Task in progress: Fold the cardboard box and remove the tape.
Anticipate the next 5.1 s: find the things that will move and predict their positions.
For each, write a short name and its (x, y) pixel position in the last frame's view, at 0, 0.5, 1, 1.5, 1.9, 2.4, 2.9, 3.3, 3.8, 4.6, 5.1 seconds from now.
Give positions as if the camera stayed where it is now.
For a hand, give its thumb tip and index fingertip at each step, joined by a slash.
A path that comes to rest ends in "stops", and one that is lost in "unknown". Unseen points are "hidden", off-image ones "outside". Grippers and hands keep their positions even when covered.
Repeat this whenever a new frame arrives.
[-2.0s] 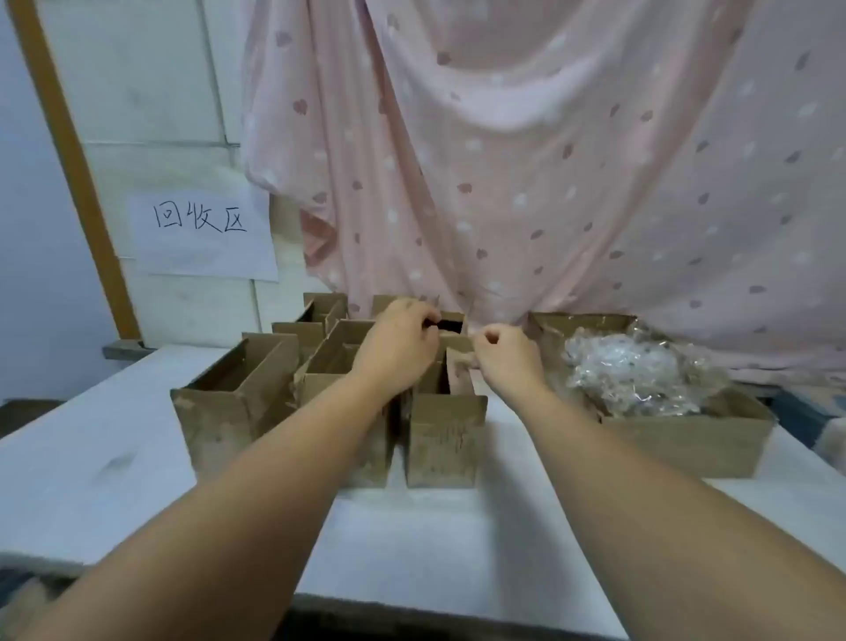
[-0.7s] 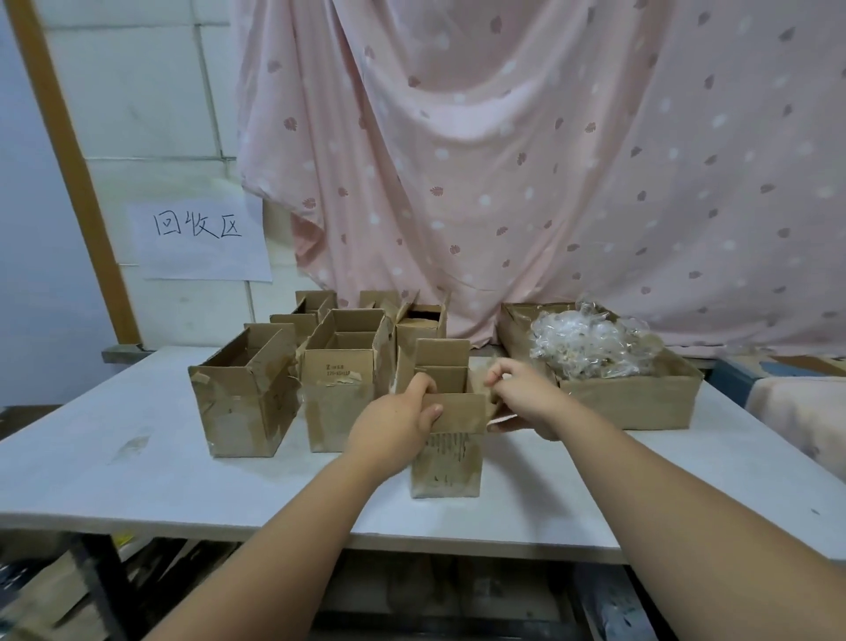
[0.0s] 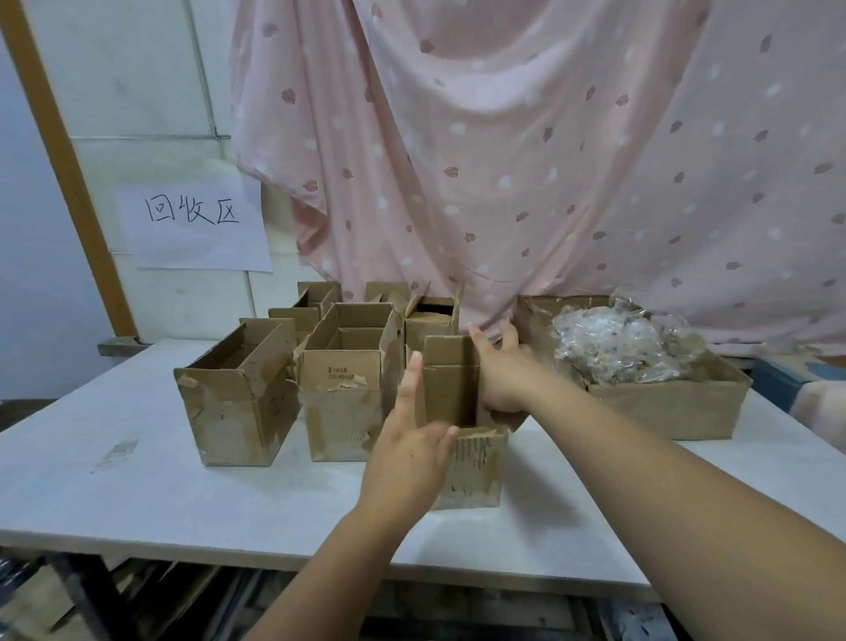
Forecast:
small cardboard box: (457, 436) (468, 439) (456, 427) (451, 428) (482, 453) (493, 459) (487, 463) (472, 441) (476, 445) (464, 442) (462, 436)
left hand: (458, 424)/(448, 454) (457, 429)/(463, 400) (493, 433)/(453, 389) (502, 474)/(468, 429) (436, 404)/(449, 419) (409, 416)/(432, 440) (432, 404)/(432, 381) (557, 488)/(513, 443) (518, 504)/(515, 444) (490, 437)/(479, 400) (463, 427)/(433, 408)
right hand: (497, 397)/(471, 318) (481, 398)/(457, 378) (470, 385)/(455, 370) (492, 390)/(486, 374) (539, 387)/(526, 384) (514, 400)/(508, 400) (516, 417)/(527, 423) (519, 409)/(516, 414) (532, 411)/(525, 426) (505, 415)/(498, 416) (492, 416)/(477, 398)

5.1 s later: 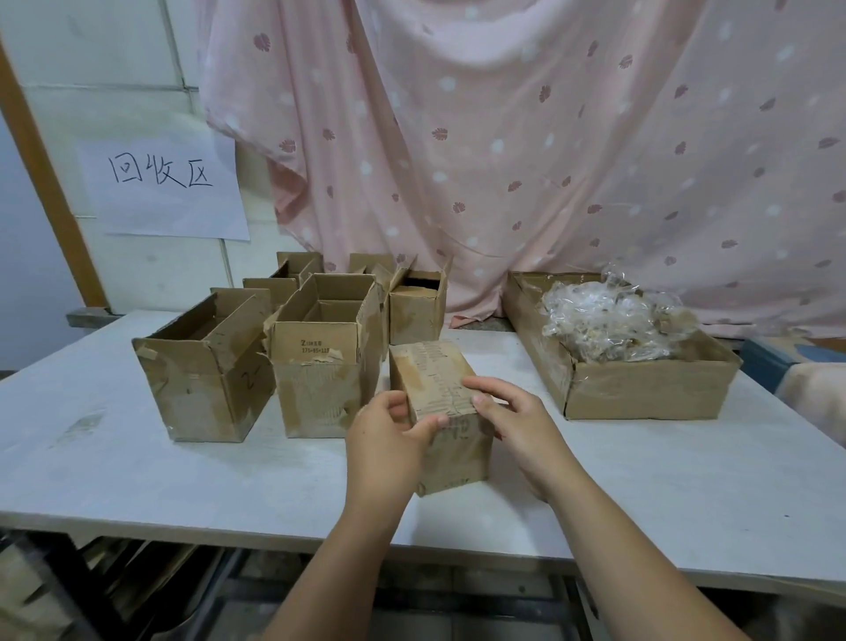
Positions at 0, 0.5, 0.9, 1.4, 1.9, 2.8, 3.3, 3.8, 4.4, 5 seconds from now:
strip of clear tape: hidden hidden hidden hidden hidden (468, 426) (475, 418) (484, 416) (464, 403) (415, 402)
left hand: (443, 406)/(413, 386) (436, 406)/(432, 393) (469, 444)/(454, 411) (462, 394)/(447, 408) (451, 381)/(433, 405) (459, 418)/(465, 402) (472, 431)/(463, 402) (483, 417)/(461, 421) (447, 376)/(445, 396) (418, 363)/(412, 379)
right hand: (474, 394)/(459, 376) (466, 397)/(457, 382) (489, 397)/(461, 380) (476, 419)/(456, 386) (461, 426)/(457, 383) (478, 426)/(487, 444) (494, 417)/(494, 394) (481, 421)/(477, 407) (482, 413)/(473, 408) (448, 424)/(438, 399)

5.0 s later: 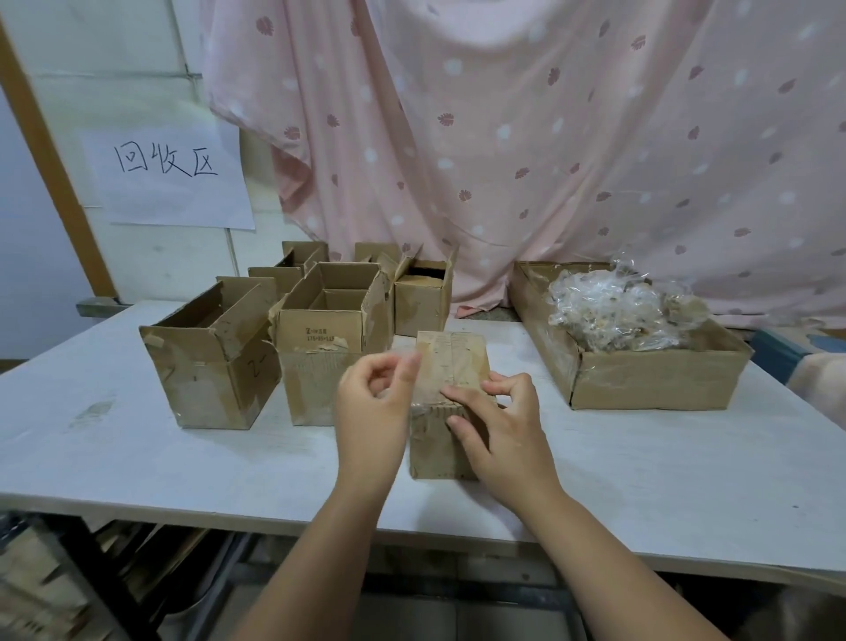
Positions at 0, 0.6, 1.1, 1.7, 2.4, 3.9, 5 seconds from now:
small cardboard box: (447, 402) (446, 402) (438, 402) (446, 426) (472, 434) (475, 443) (471, 443)
strip of clear tape: (420, 390) (407, 380) (395, 363) (418, 348) (380, 303) (434, 329) (358, 375)
left hand: (423, 351)/(417, 367) (411, 389)/(412, 407) (396, 375)/(405, 394) (455, 376)/(405, 366) (409, 349)/(420, 349) (406, 363)/(403, 360) (385, 373)/(410, 373)
right hand: (453, 412)/(443, 387) (454, 413)/(444, 389) (412, 429)/(445, 404) (474, 437)/(449, 367) (437, 432)/(452, 362) (434, 425)/(459, 352) (433, 424)/(449, 351)

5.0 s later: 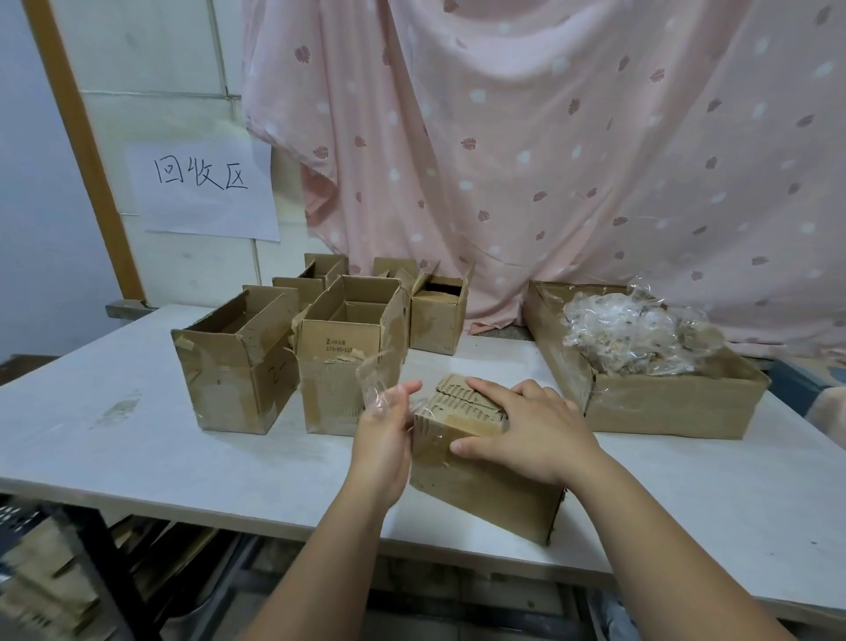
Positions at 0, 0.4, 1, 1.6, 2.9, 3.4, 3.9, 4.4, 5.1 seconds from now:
small cardboard box: (484, 459) (484, 460) (486, 460) (490, 469) (502, 454) stops
strip of clear tape: (375, 386) (353, 427) (321, 431) (489, 359) hidden hidden hidden hidden hidden
wad of crumpled clear tape: (637, 333) (637, 333) (637, 333) (637, 333) (628, 330) (622, 336) (616, 332) (611, 334) (634, 337)
left hand: (402, 385)/(426, 387) (413, 413)/(402, 424) (349, 408)/(354, 406) (482, 335)/(482, 372) (556, 392)/(562, 385) (554, 393)/(562, 388) (557, 395)/(564, 389) (557, 398)/(562, 391) (485, 353)/(507, 332)
right hand: (447, 438)/(464, 367) (447, 439)/(463, 367) (448, 441)/(463, 369) (456, 407)/(493, 337) (580, 337)/(602, 321) (612, 346)/(621, 320) (599, 344)/(602, 358) (654, 317)/(660, 305) (499, 407)/(484, 382)

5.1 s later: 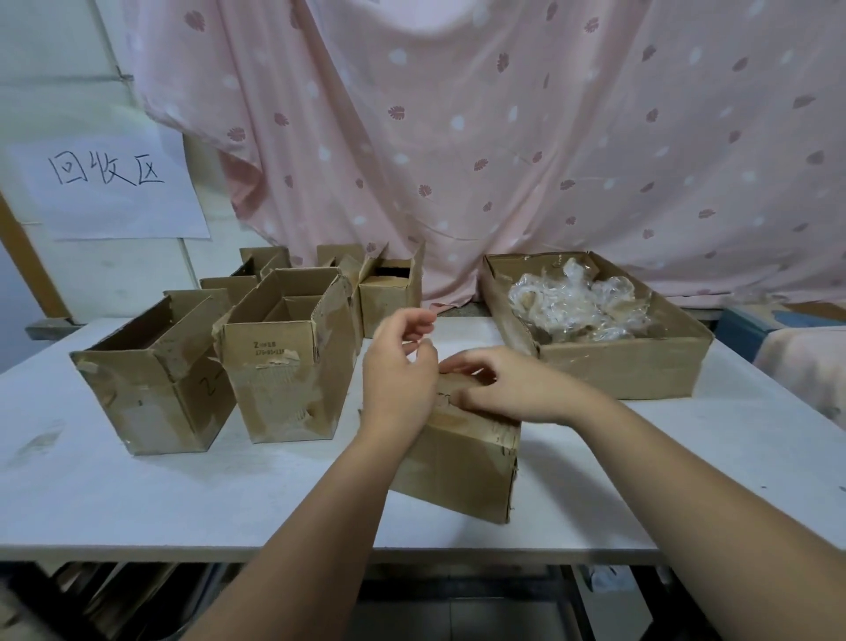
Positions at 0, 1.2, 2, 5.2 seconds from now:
small cardboard box: (452, 447) (433, 437) (430, 431) hidden
left hand: (426, 340)/(445, 315) (448, 399)/(427, 333) (437, 408)/(396, 408) unknown
right hand: (447, 394)/(432, 369) (433, 392)/(422, 362) (499, 372)/(468, 344) unknown

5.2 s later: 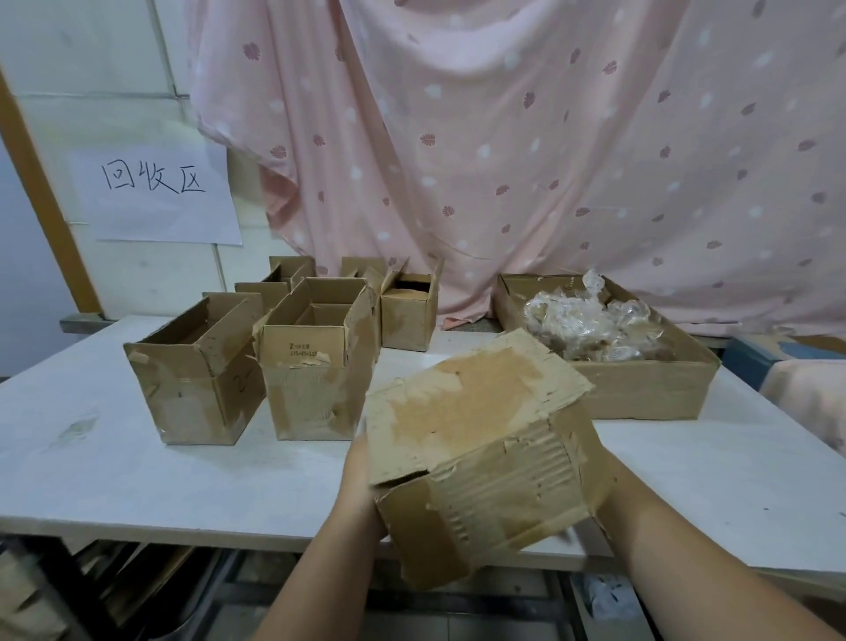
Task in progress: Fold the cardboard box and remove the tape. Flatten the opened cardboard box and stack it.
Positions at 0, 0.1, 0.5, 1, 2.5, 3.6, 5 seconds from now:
small cardboard box: hidden (478, 458) (478, 458) (486, 448) (483, 430) (483, 444) (483, 444)
printed cardboard box: (316, 358) (316, 358) (316, 358) (316, 358) (324, 372) (374, 310) (338, 407)

